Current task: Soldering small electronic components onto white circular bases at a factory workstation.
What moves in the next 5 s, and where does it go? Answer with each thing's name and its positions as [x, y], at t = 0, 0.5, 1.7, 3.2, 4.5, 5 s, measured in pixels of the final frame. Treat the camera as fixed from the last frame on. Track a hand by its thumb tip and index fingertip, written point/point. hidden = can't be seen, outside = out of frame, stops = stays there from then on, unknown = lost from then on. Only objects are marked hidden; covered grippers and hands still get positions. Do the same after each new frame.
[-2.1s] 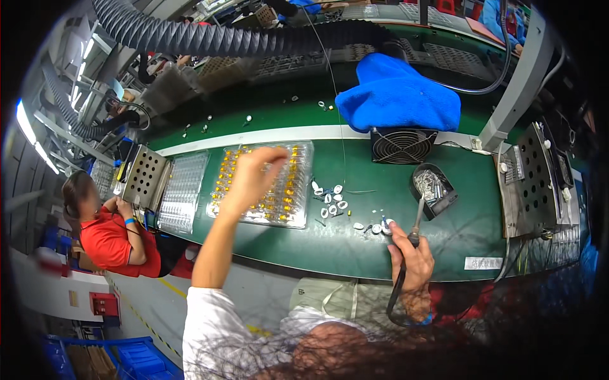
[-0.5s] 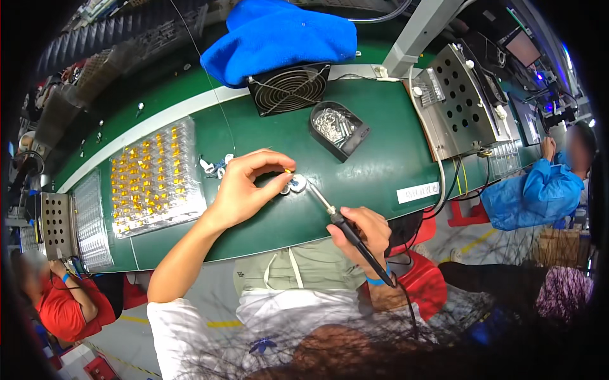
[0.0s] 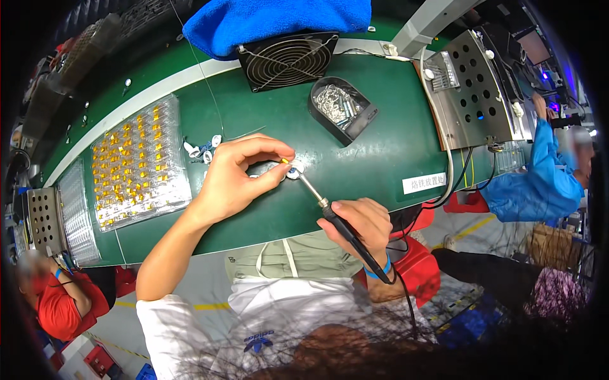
soldering iron with black handle: [333, 218] [333, 218] [334, 217] [343, 161] [356, 188] [338, 192]
white circular base: hidden hidden hidden hidden [284, 189] [291, 174]
left hand: [282, 170]/[289, 154] [284, 170]/[290, 154] [283, 174]/[293, 153] [171, 63]/[168, 52] [271, 177]/[283, 171] [275, 167]/[285, 157]
right hand: [319, 221]/[336, 204] [319, 220]/[335, 205] [320, 223]/[335, 205] [325, 183]/[335, 159] [331, 191]/[345, 166] [312, 196]/[312, 186]

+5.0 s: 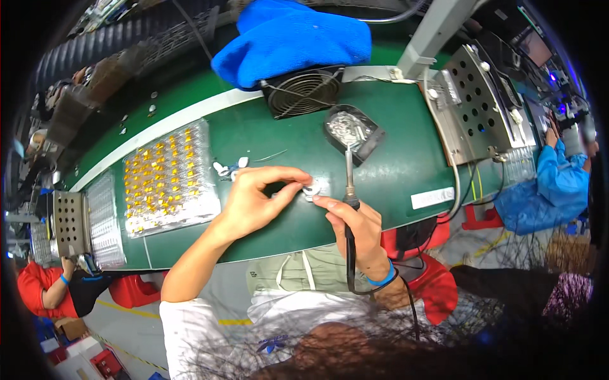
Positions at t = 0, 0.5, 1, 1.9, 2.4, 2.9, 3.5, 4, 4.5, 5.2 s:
soldering iron with black handle: [350, 207] [344, 197] [352, 196] [350, 229] [349, 231] [352, 230] [355, 229] [356, 229] [356, 228] [373, 190]
white circular base: [310, 191] [314, 190] [314, 190] [314, 190] [314, 190] [314, 190] [314, 190] [314, 190] [314, 190] [215, 130]
small yellow component: hidden hidden hidden [310, 181] [311, 180] [311, 180] [308, 181] [308, 182] [309, 182] [205, 117]
left hand: [297, 186]/[306, 177] [176, 155]/[177, 143] [151, 159]/[153, 149] [305, 188]/[310, 180] [305, 187]/[310, 179] [304, 189]/[309, 180] [304, 193]/[313, 180] [302, 193]/[312, 180] [303, 193]/[314, 181] [205, 122]/[206, 111]
right hand: [328, 211]/[327, 201] [321, 204]/[320, 191] [330, 205]/[332, 191] [335, 232]/[350, 217] [335, 236]/[348, 217] [336, 237]/[351, 218] [339, 237]/[357, 216] unknown

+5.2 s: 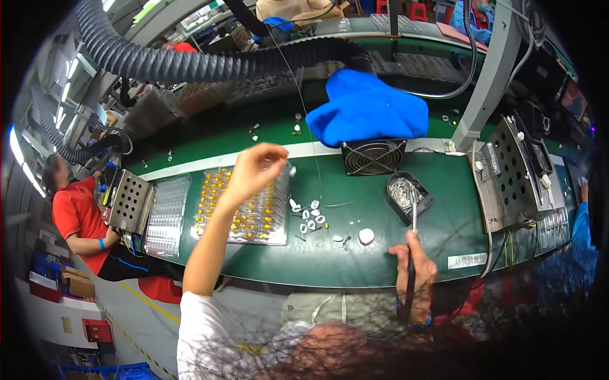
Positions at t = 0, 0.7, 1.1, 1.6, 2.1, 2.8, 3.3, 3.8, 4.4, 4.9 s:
soldering iron with black handle: [413, 245] [412, 249] [403, 250] [385, 251] [408, 255] [420, 260] [410, 257] [399, 250] [386, 250] [394, 249]
white circular base: [292, 171] [294, 116] [294, 116] [294, 116] [294, 116] hidden hidden hidden hidden hidden
small yellow component: [286, 159] [287, 125] [287, 125] [287, 125] [287, 125] hidden hidden hidden hidden hidden
white circular base with yellow component: [254, 136] [262, 137] [345, 241] [353, 241] [255, 139] hidden hidden hidden hidden hidden
white circular base: hidden hidden hidden hidden hidden hidden [295, 169] hidden hidden [367, 236]
left hand: [283, 162]/[285, 154] [257, 135]/[257, 135] [340, 234]/[340, 231] [358, 234]/[359, 230] [256, 124]/[257, 120] [336, 117]/[337, 118] [299, 159]/[305, 152] [333, 224]/[338, 217] [352, 246]/[360, 240] [231, 196]/[232, 187]
right hand: [398, 251]/[407, 232] [394, 253]/[403, 237] [387, 251]/[391, 237] [375, 257]/[371, 247] [391, 256]/[395, 246] [406, 262]/[410, 252] [393, 258]/[397, 250] [382, 252]/[384, 239] [373, 257]/[370, 243] [377, 253]/[377, 242]

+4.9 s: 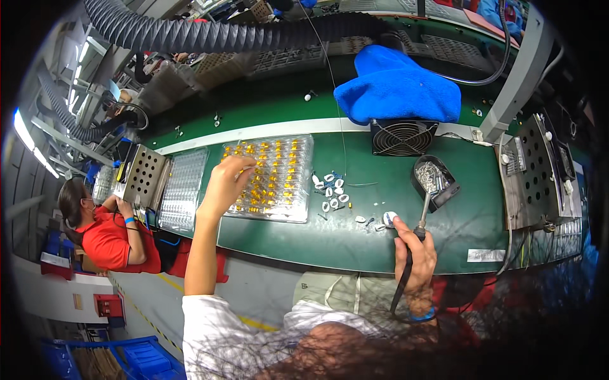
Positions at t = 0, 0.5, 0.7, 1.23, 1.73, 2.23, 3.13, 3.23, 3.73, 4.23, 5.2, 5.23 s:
soldering iron with black handle: [418, 237] [425, 240] [427, 253] [411, 270] stops
small yellow component: hidden [299, 165] [355, 185] [387, 215] [387, 215] [387, 216] [387, 216] stops
left hand: [252, 170]/[253, 161] [292, 172]/[295, 161] [350, 191]/[354, 176] [384, 221]/[393, 207] [385, 222]/[394, 207] unknown
right hand: [400, 239]/[402, 228] [400, 243]/[409, 230] [403, 268]/[420, 240] [398, 267]/[416, 256] [395, 268]/[412, 256] stops

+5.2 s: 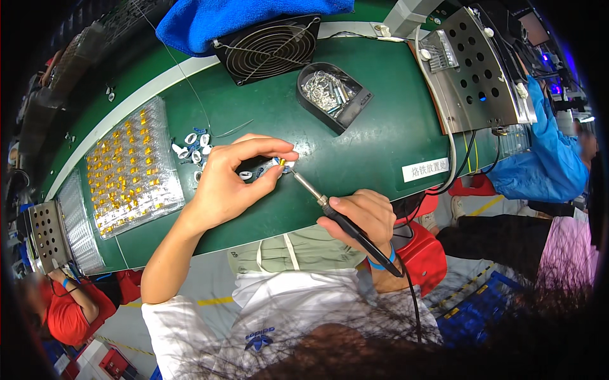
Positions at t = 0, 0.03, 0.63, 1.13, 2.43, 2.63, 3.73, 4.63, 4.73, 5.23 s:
soldering iron with black handle: [334, 214] [334, 213] [343, 212] [365, 156] [333, 165] [330, 164] [309, 177] [331, 170] [334, 173] [344, 214]
white circular base: [287, 167] [287, 167] [287, 167] [223, 139] hidden hidden hidden hidden hidden hidden
small yellow component: [282, 161] [281, 161] [283, 158] [204, 125] hidden hidden hidden hidden hidden hidden
small yellow component: hidden hidden hidden hidden hidden hidden hidden hidden [124, 144] [277, 149]
left hand: [273, 171]/[288, 150] [273, 171]/[288, 149] [276, 166]/[289, 145] [207, 130]/[211, 113] [157, 45]/[157, 40] [147, 51]/[151, 45] [267, 187]/[272, 174] [117, 158]/[115, 147] [126, 152]/[124, 141] [269, 157]/[276, 145]
right hand: [316, 220]/[333, 199] [316, 220]/[333, 198] [325, 217]/[344, 197] [348, 158]/[358, 131] [318, 172]/[326, 148] [314, 172]/[323, 148] [296, 185]/[291, 170] [303, 181]/[305, 163] [307, 181]/[307, 165] [324, 222]/[341, 191]

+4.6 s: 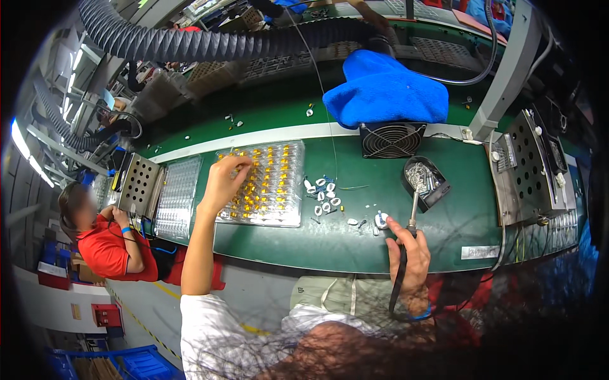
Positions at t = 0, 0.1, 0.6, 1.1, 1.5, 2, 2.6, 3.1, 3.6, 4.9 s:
soldering iron with black handle: [410, 236] [412, 238] [411, 269] [400, 268] stops
small yellow component: hidden [261, 163] [378, 211] [378, 215] [378, 214] [377, 215] [377, 217] [377, 218] stops
left hand: [248, 170]/[251, 161] [261, 169]/[263, 161] [371, 214]/[378, 208] [373, 220]/[379, 213] [375, 219]/[379, 211] [374, 220]/[382, 207] unknown
right hand: [388, 239]/[395, 225] [391, 240]/[396, 226] [395, 271]/[413, 252] [388, 267]/[404, 255] stops

